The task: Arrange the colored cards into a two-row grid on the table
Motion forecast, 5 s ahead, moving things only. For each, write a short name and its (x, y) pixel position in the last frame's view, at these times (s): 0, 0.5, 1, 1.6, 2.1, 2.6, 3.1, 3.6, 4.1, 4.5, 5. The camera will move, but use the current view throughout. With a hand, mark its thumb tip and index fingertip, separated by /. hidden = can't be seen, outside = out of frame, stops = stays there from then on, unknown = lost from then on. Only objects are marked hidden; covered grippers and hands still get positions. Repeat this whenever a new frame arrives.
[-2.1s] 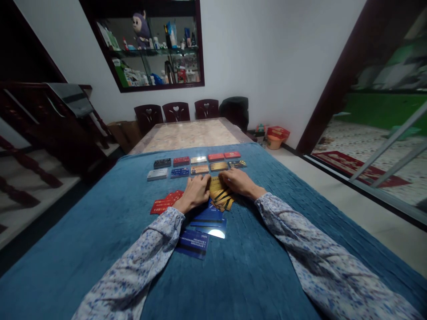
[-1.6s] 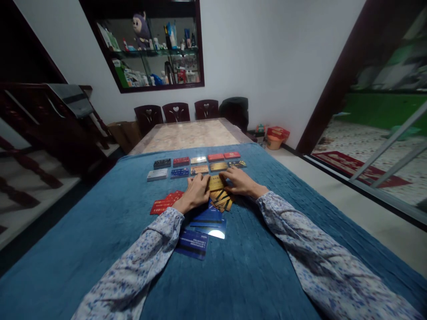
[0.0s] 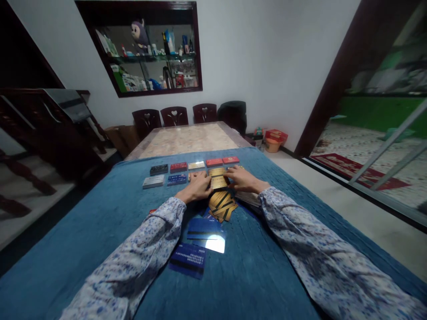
gold card: (219, 182) (217, 173) stops
left hand: (211, 189)/(211, 185) (212, 180)/(210, 177) (210, 177)/(209, 174) (209, 177)/(209, 176) (209, 177)/(211, 176) (209, 177)/(211, 178) (211, 177)/(213, 176) (216, 179)/(220, 177) (227, 188)/(232, 186) (239, 195)/(241, 196) (238, 198)/(241, 201)
right hand: (230, 187)/(224, 181) (228, 177)/(224, 173) (225, 174)/(221, 171) (226, 174)/(223, 172) (226, 175)/(223, 174) (226, 175)/(223, 172) (228, 174)/(224, 170) (240, 175)/(240, 178) (254, 190)/(253, 192) (255, 198)/(254, 195) (255, 205)/(254, 200)

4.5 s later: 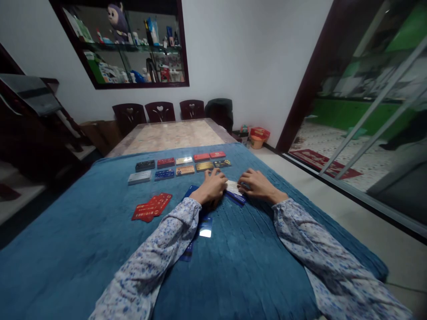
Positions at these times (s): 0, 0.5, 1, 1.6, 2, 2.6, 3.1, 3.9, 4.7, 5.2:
glossy black card: (233, 187) (234, 187) (234, 188) (235, 187) (236, 186) (235, 184) (233, 180) (233, 179) (233, 179) (228, 172)
left hand: (224, 187)/(226, 188) (224, 190)/(226, 193) (224, 190)/(226, 192) (225, 191)/(228, 192) (227, 188)/(226, 193) (225, 181)/(227, 185) (223, 178)/(229, 174) (222, 185)/(227, 176) (225, 187)/(227, 177) (221, 180)/(221, 175)
right hand: (239, 188)/(238, 187) (239, 195)/(238, 191) (241, 194)/(238, 191) (244, 192)/(239, 192) (245, 191)/(239, 191) (244, 182)/(239, 183) (244, 178)/(239, 174) (242, 183)/(236, 173) (243, 185)/(236, 173) (237, 177)/(233, 171)

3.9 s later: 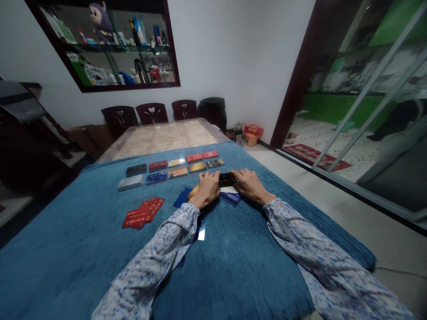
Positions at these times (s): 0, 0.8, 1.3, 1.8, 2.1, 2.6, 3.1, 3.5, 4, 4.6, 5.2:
glossy black card: (226, 180) (226, 179) (221, 172) (216, 164) (215, 162) (215, 161) (215, 162) (215, 162) (213, 162) (213, 165) (213, 165)
left hand: (216, 185)/(220, 176) (219, 187)/(221, 177) (214, 181)/(215, 176) (211, 172)/(212, 168) (210, 170)/(210, 166) (209, 170)/(210, 168) (209, 170)/(210, 167) (209, 170)/(210, 168) (208, 170)/(211, 168) (199, 169)/(204, 168) (187, 180)/(193, 179)
right hand: (236, 183)/(229, 172) (236, 184)/(229, 172) (231, 177)/(226, 171) (225, 169)/(220, 163) (223, 167)/(217, 160) (223, 167)/(218, 163) (223, 166)/(218, 164) (222, 167)/(219, 165) (222, 167)/(218, 164) (215, 162)/(214, 160) (200, 171)/(201, 173)

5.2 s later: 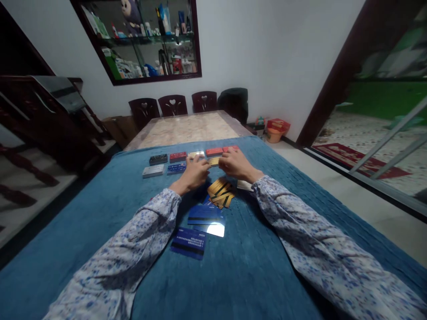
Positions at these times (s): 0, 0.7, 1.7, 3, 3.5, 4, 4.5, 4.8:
blue patterned card: (205, 213) (205, 213) (193, 209) (187, 191) (187, 193) (188, 193) (187, 190) (187, 189)
left hand: (206, 173)/(212, 172) (194, 210)/(200, 204) (183, 217)/(189, 209) (176, 197)/(184, 193) (175, 198)/(182, 187) (175, 197)/(182, 188) (178, 200)/(180, 184) (179, 199)/(181, 185)
right hand: (220, 165)/(220, 166) (210, 198)/(208, 197) (204, 214)/(199, 207) (196, 189)/(192, 187) (199, 192)/(190, 186) (199, 196)/(192, 184) stops

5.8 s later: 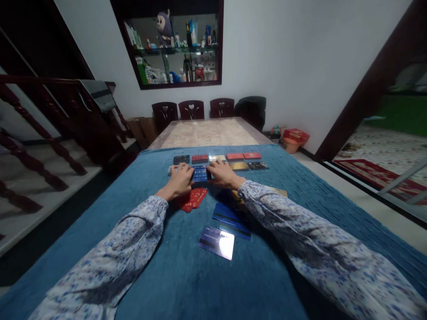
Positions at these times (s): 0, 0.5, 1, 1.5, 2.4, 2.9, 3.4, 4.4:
left hand: (191, 183)/(196, 174) (189, 177)/(193, 171) (191, 173)/(194, 171) (191, 174)/(193, 173) (192, 175)/(193, 172) (188, 179)/(191, 172) (180, 198)/(180, 194) (179, 199)/(181, 203)
right hand: (209, 182)/(207, 172) (207, 175)/(204, 169) (208, 173)/(206, 168) (207, 175)/(206, 169) (208, 175)/(206, 170) (208, 175)/(204, 165) (198, 192)/(195, 189) (197, 204)/(194, 205)

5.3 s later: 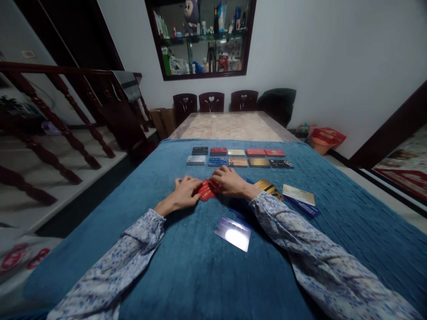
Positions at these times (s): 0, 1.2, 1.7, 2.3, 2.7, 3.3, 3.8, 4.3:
red card: (206, 190) (202, 191) (203, 190) (203, 189) (204, 186) (215, 178) (229, 172) (240, 164)
left hand: (199, 194)/(204, 187) (196, 196)/(196, 189) (194, 196)/(196, 189) (197, 196)/(197, 187) (198, 192)/(199, 184) (208, 184)/(209, 176) (222, 178)/(221, 171) (232, 169)/(230, 166)
right hand: (214, 190)/(209, 182) (211, 196)/(208, 185) (210, 198)/(209, 186) (213, 199)/(212, 186) (215, 195)/(214, 183) (224, 186)/(224, 177) (238, 182)/(238, 172) (250, 170)/(250, 166)

